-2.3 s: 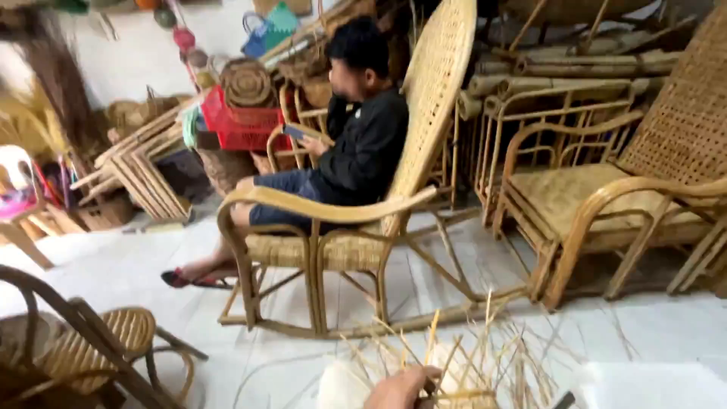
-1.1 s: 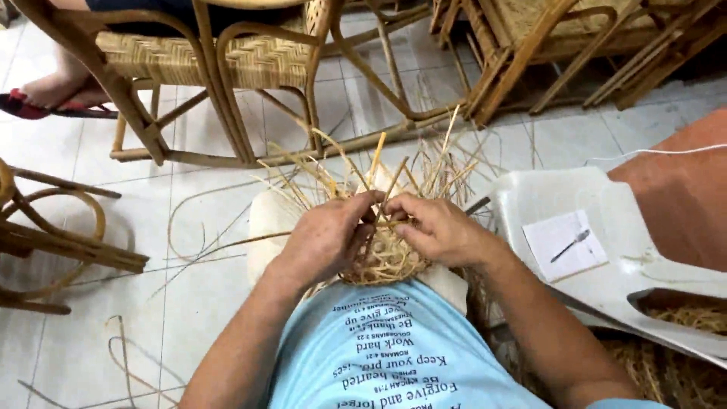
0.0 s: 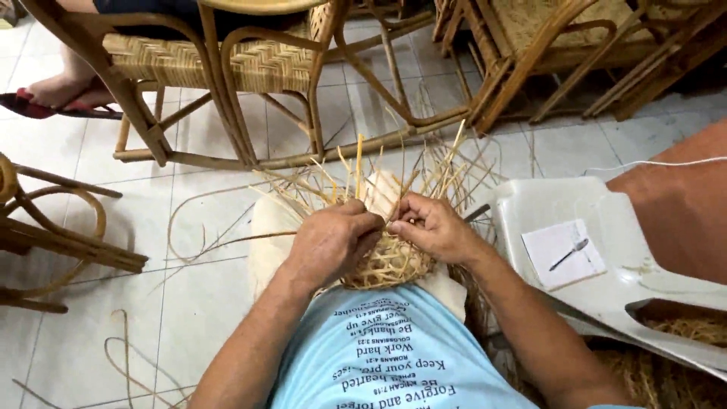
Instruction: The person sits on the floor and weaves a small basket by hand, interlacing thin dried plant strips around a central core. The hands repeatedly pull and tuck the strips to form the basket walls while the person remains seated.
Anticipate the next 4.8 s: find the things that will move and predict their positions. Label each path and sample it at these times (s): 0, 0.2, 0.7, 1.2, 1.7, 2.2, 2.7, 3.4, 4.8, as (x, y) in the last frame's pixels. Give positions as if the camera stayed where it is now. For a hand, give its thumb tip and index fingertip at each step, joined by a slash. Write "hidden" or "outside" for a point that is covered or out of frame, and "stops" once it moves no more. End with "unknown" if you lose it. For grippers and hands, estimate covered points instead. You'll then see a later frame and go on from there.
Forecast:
small partly woven basket: (385, 252) (391, 266) (398, 256) (399, 248) (390, 251) (383, 239) (373, 235) (367, 232) (379, 230)
left hand: (379, 235)/(379, 231) (381, 245)/(389, 226) (389, 246)/(385, 239) (384, 236)/(385, 223) (384, 235)/(389, 229) (377, 244)/(370, 243) (359, 251)/(357, 242) (346, 238)/(338, 212) (377, 230)/(368, 223)
right hand: (392, 224)/(391, 220) (392, 235)/(393, 234) (390, 232)/(390, 236) (392, 213)/(403, 225) (395, 235)/(393, 208) (386, 233)/(389, 234) (387, 231)/(391, 237) (387, 233)/(398, 244) (384, 240)/(395, 245)

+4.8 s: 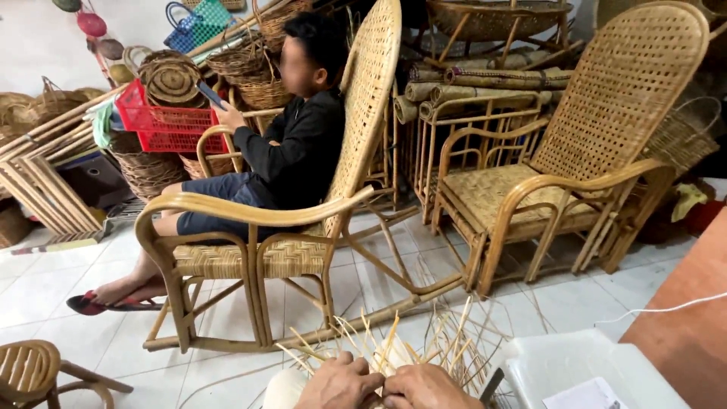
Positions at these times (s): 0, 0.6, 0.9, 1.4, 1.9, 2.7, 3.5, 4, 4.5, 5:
small partly woven basket: (382, 392) (381, 399) (383, 403) (383, 407) (377, 405) (381, 398) (375, 394) (365, 393) (388, 405) (399, 391)
left hand: (381, 393)/(373, 387) (379, 394)/(369, 393) (377, 391)/(372, 388) (374, 392)/(375, 388) (367, 403)/(367, 405) (378, 390)/(369, 380) (376, 404)/(367, 407) outside outside outside
right hand: (385, 400)/(397, 406) (381, 403)/(392, 403) (386, 397)/(400, 403) (386, 402)/outside outside (385, 402)/(398, 405) outside (377, 405)/outside (399, 394)/(409, 397) (415, 374)/(421, 385)

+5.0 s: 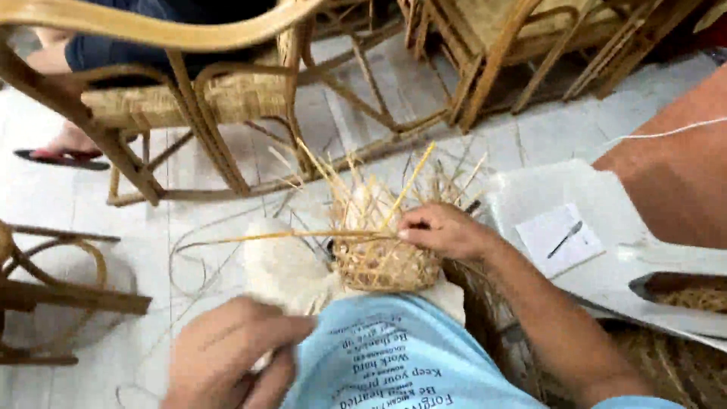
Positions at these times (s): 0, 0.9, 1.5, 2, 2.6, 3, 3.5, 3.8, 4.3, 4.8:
small partly woven basket: (384, 252) (386, 277) (385, 282) (379, 283) (378, 281) (375, 284) (376, 286) (379, 284) stops
left hand: (292, 333)/(311, 329) (363, 256)/(362, 248) (373, 272)/(378, 265) (363, 273)/(358, 269) (367, 268)/(359, 265) (369, 269)/(374, 258) (377, 268)/(363, 269) (363, 274)/(365, 255) (364, 277)/(371, 261) (366, 278)/(366, 249)
right hand: (401, 236)/(407, 245) (391, 264)/(400, 275) (391, 264)/(405, 275) (384, 263)/(387, 269) (387, 261)/(378, 259) (376, 266)/(377, 265) (379, 264)/(384, 267) (385, 254)/(392, 267) (387, 258)/(386, 262) (391, 263)/(375, 251)

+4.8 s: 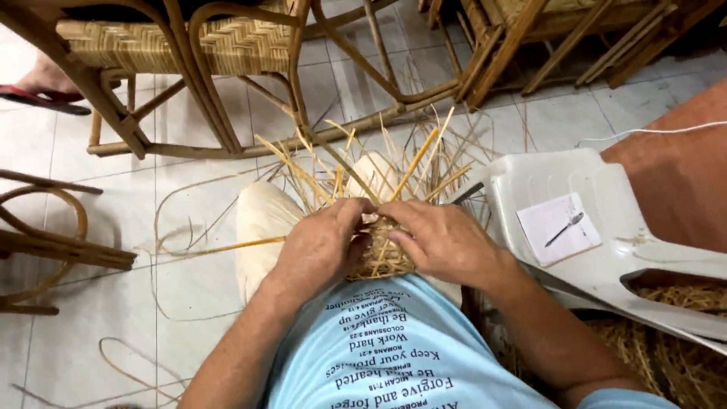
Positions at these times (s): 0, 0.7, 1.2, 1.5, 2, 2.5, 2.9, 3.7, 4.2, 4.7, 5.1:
left hand: (366, 242)/(369, 211) (354, 246)/(371, 217) (351, 223)/(344, 225) (344, 234)/(352, 227) (342, 298)/(342, 283) (350, 237)/(356, 201) (357, 270)/(349, 262) (383, 241)/(385, 228) (375, 233)/(380, 225) (379, 234)/(385, 213) (387, 235)/(383, 228)
right hand: (396, 229)/(379, 214) (385, 225)/(372, 229) (384, 232)/(379, 240) (383, 228)/(377, 238) (380, 227)/(375, 229) (386, 229)/(389, 235) (390, 227)/(389, 233) (403, 221)/(397, 225) (397, 225)/(397, 233) (390, 232)/(386, 236) (392, 230)/(389, 237)

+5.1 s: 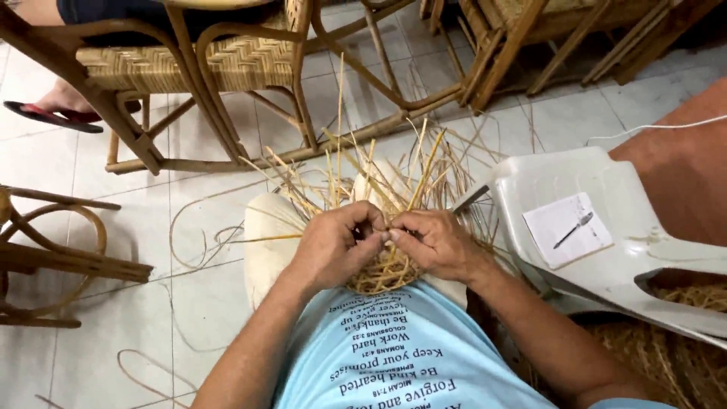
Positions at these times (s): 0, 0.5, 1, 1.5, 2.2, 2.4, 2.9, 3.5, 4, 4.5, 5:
left hand: (387, 241)/(383, 234) (364, 234)/(374, 230) (372, 241)/(378, 233) (342, 260)/(346, 233) (345, 233)/(349, 223) (345, 253)/(348, 241) (284, 210)/(295, 230) (287, 273)/(287, 268) (318, 296)/(341, 283) (375, 254)/(382, 232) (373, 237)/(368, 236)
right hand: (393, 236)/(390, 243) (394, 225)/(386, 223) (393, 248)/(370, 216) (400, 233)/(383, 231) (391, 236)/(385, 245) (384, 239)/(382, 244) (382, 242)/(377, 238) (385, 242)/(378, 240) (397, 241)/(388, 240) (401, 234)/(400, 236) (393, 234)/(391, 235)

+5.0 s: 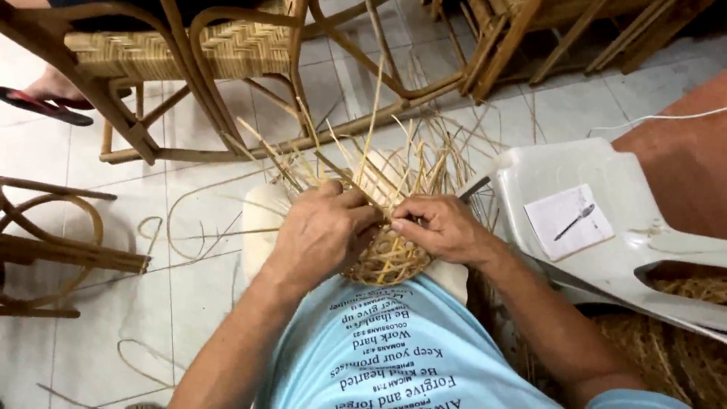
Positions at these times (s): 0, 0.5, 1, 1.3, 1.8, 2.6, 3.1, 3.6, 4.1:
left hand: (374, 229)/(369, 228) (371, 228)/(365, 230) (372, 233)/(378, 225) (381, 238)/(377, 238) (366, 240)/(372, 225) (369, 241)/(379, 222) (370, 245)/(377, 226) (335, 245)/(343, 223) (365, 227)/(354, 226)
right hand: (395, 226)/(393, 227) (390, 229)/(385, 229) (388, 229)/(387, 234) (392, 230)/(395, 239) (397, 223)/(392, 226) (402, 246)/(394, 213) (397, 225)/(377, 212) (388, 225)/(379, 229) (388, 228)/(382, 232)

